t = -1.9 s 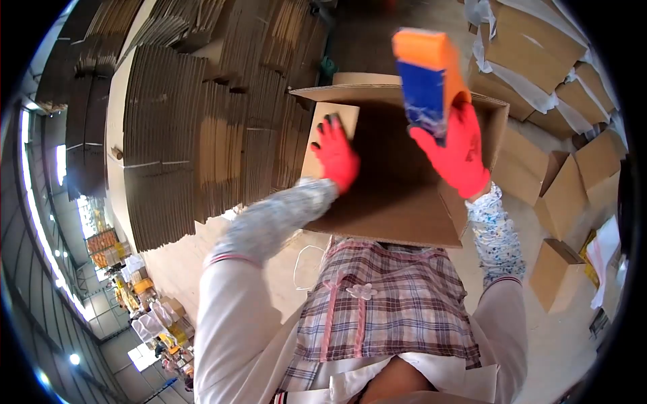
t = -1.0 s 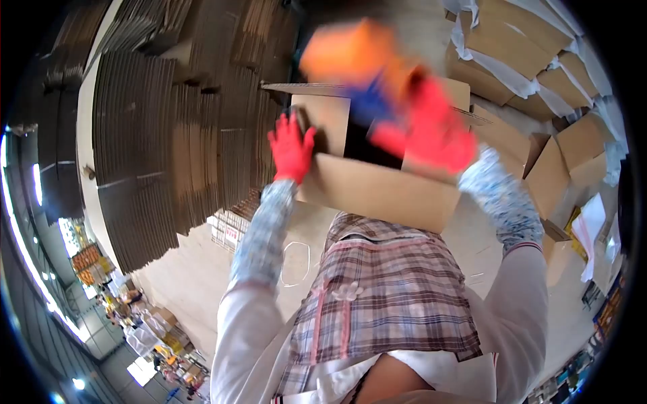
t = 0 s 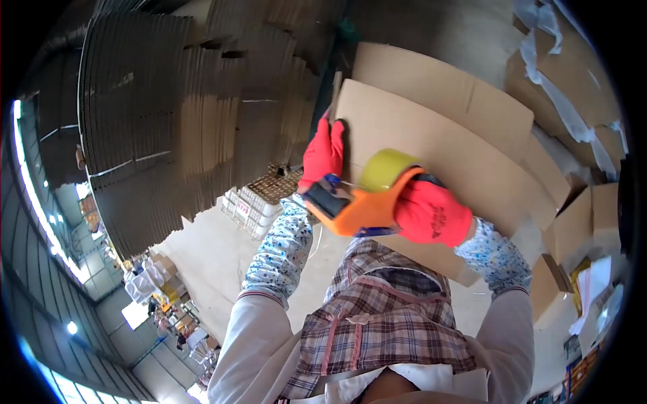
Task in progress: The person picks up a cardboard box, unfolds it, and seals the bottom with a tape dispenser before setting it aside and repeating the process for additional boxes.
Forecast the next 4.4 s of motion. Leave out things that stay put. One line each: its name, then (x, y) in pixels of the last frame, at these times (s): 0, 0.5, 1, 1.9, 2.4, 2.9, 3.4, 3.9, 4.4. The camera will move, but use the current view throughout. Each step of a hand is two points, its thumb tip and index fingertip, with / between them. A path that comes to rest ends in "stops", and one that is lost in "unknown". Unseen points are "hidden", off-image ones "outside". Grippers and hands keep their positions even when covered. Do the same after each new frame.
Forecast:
orange and blue tape dispenser: (364, 200) (361, 232) (388, 202) (540, 223) (520, 200) (468, 275) (503, 224) (569, 222) (578, 232)
brown cardboard box: (435, 177) (421, 168) (430, 187) (420, 185) (420, 183) (555, 208) (589, 227) stops
brown cardboard box: (445, 86) (445, 86) (445, 86) (445, 86) (445, 86) (445, 86) (433, 136) (422, 139) (422, 145)
left hand: (342, 131)/(326, 110) (309, 193)/(325, 185) (326, 156)/(319, 139) (341, 148)/(331, 138) (330, 146)/(322, 132) (447, 211)/(460, 204) (338, 151)/(328, 152) (258, 63)/(218, 55) (246, 103)/(242, 61)
right hand: (402, 220)/(386, 204) (412, 249)/(398, 228) (393, 210)/(407, 204) (519, 233)/(522, 231) (506, 201)/(505, 206) (477, 266)/(470, 264) (500, 218)/(516, 220) (557, 260)/(565, 229) (555, 254)/(570, 245)

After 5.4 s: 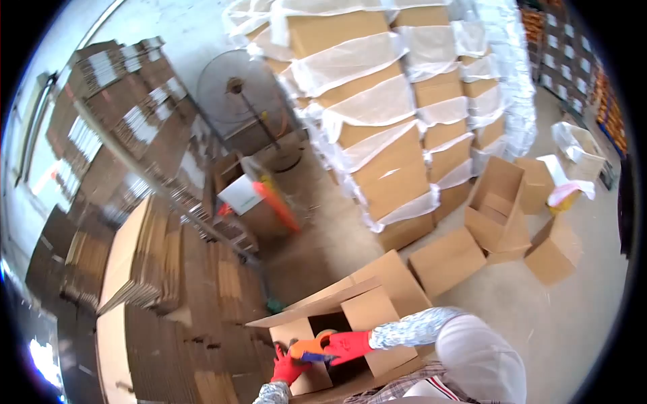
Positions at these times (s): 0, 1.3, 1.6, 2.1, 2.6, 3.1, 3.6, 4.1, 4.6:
orange and blue tape dispenser: (311, 348) (300, 368) (310, 371) (305, 361) (397, 325) (403, 299) (469, 345) (445, 315) (376, 306)
brown cardboard box: (339, 343) (320, 338) (329, 339) (334, 346) (341, 352) (339, 349) (419, 280) (430, 231) (430, 231)
brown cardboard box: (384, 275) (384, 275) (384, 275) (384, 275) (384, 275) (384, 275) (384, 275) (358, 327) (336, 339)
left hand: (308, 365)/(290, 347) (280, 355)/(271, 350) (271, 380)/(279, 368) (290, 369)/(280, 363) (283, 364)/(277, 365) (280, 368)/(278, 368) (337, 340)/(345, 332) (309, 385)/(306, 387) (233, 337)/(217, 331)
right hand: (340, 360)/(336, 351) (322, 368)/(306, 362) (328, 369)/(315, 364) (312, 362)/(315, 355) (401, 322)/(406, 321) (398, 315)/(405, 311) (465, 336)/(464, 339) (442, 314)/(449, 302) (382, 329)/(374, 313)

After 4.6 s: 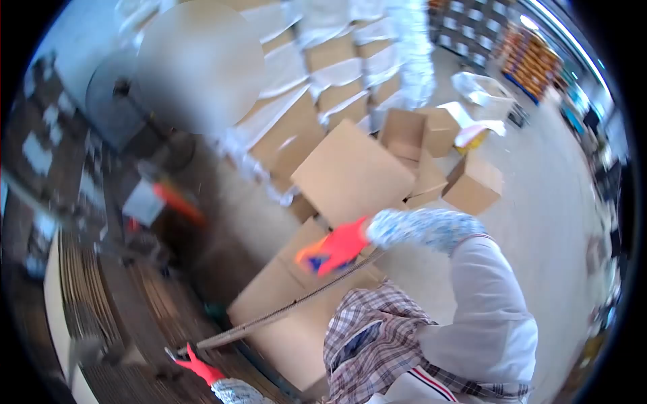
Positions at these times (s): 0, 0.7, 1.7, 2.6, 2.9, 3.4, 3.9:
orange and blue tape dispenser: (315, 257) (324, 232) (351, 238) (306, 275) (279, 329) (302, 365) (284, 356)
brown cardboard box: (288, 308) (292, 317) (286, 332) (311, 332) (321, 324) (311, 318) (323, 326)
left hand: (186, 347)/(168, 348) (230, 378)/(231, 377) (282, 356)/(259, 345) (243, 371)/(245, 360) (263, 357)/(255, 359) (261, 386)/(264, 376) (276, 371)/(264, 371)
right hand: (331, 277)/(316, 265) (327, 257)/(328, 242) (365, 277)/(362, 256) (316, 293)/(309, 277) (301, 337)/(288, 325) (318, 352)/(303, 356) (289, 355)/(295, 346)

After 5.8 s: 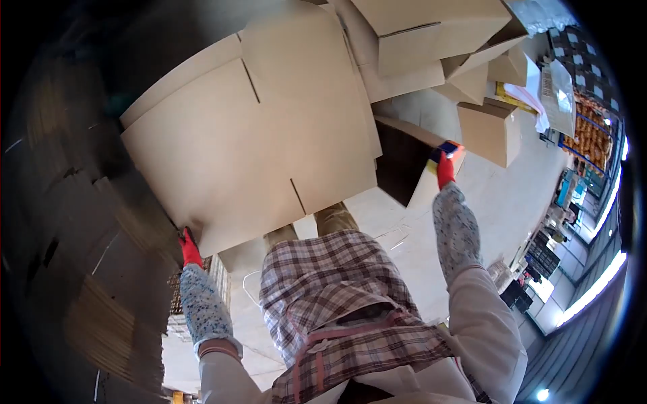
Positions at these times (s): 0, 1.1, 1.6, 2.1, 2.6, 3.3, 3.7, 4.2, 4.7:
orange and blue tape dispenser: (447, 155) (458, 212) (492, 128) (513, 186) (578, 152) hidden (152, 281) (192, 313) (216, 355)
brown cardboard box: (258, 141) (196, 214) (227, 219) (249, 182) (259, 169) (250, 175) (268, 177) (270, 161) (269, 162)
left hand: (185, 229)/(178, 227) (55, 306)/(50, 284) (95, 358)/(63, 326) (137, 346)/(89, 318) (208, 284)/(168, 241) (111, 279)/(93, 259) (118, 258)/(117, 246) outside/(88, 341) (130, 362)/(127, 330)
right hand: (446, 150)/(460, 144) (459, 294)/(466, 188) (477, 215)/(496, 155) (490, 207)/(495, 138) (539, 218)/(547, 176) (247, 34)/outside (229, 313)/(179, 270) (223, 285)/(197, 294) (248, 328)/(219, 337)

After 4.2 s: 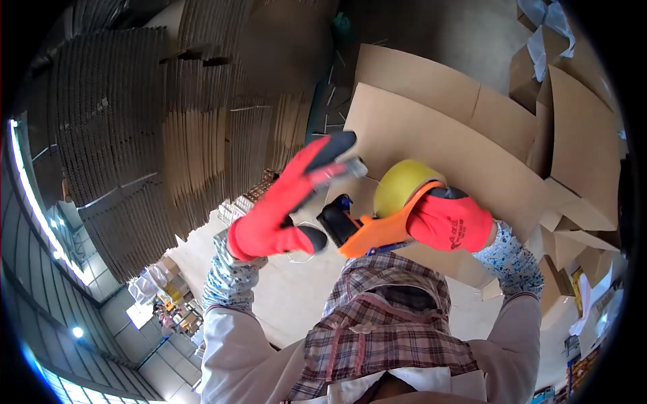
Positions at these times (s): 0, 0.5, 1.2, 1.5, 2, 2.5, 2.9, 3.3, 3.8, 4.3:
orange and blue tape dispenser: (382, 214) (369, 249) (390, 212) (384, 212) (516, 247) (563, 315) (576, 347) (514, 242) (552, 291) (522, 287)
brown cardboard box: (440, 177) (437, 177) (435, 181) (423, 177) (409, 165) (450, 187) hidden hidden hidden hidden
brown cardboard box: (450, 93) (450, 93) (450, 93) (450, 93) (450, 93) (450, 93) (450, 93) (434, 137) (433, 221) (411, 210)
left hand: (322, 255)/(341, 159) (353, 202)/(372, 185) (338, 162)/(325, 146) (349, 156)/(347, 150) (335, 153)/(325, 139) (357, 211)/(379, 193) (599, 203)/(606, 183) (350, 154)/(330, 148) (230, 199)/(229, 171) (252, 143)/(234, 108)
right hand: (422, 218)/(407, 209) (412, 250)/(396, 240) (399, 223)/(414, 214) (407, 223)/(418, 218) (522, 239)/(523, 240) (529, 317)/(522, 308) (583, 351)/(583, 348) (507, 235)/(526, 238) (551, 296)/(544, 294) (503, 317)/(523, 280)

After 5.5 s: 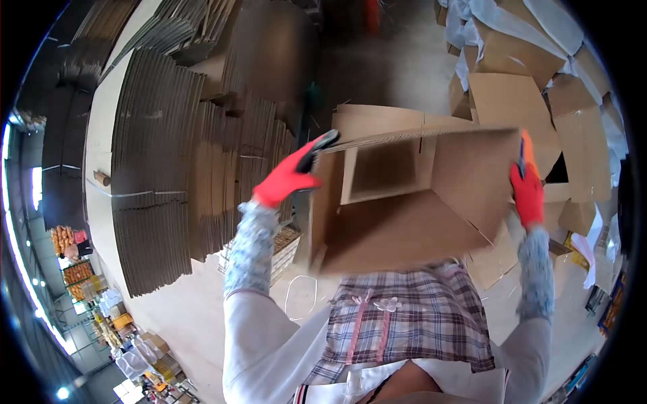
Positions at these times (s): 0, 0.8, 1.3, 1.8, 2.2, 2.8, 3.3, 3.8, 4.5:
orange and blue tape dispenser: (525, 154) (447, 184) (383, 170) (447, 148) (368, 164) (385, 195) (378, 185) (474, 215) hidden
brown cardboard box: (414, 197) (397, 178) (393, 184) (400, 195) (406, 198) (402, 191) (403, 200) (385, 201) (500, 276)
left hand: (312, 176)/(319, 133) (374, 185)/(375, 157) (338, 213)/(330, 200) (316, 165)/(324, 158) (344, 175)/(338, 161) (311, 157)/(313, 160) (338, 178)/(328, 172) (337, 170)/(329, 169) (489, 231)/(492, 224)
right hand: (509, 166)/(514, 174) (468, 206)/(464, 186) (391, 195)/(397, 182) (441, 168)/(446, 150) (388, 187)/(387, 167) (417, 207)/(402, 190) (385, 189)/(386, 180) (474, 211)/(474, 209) (525, 341)/(523, 334)

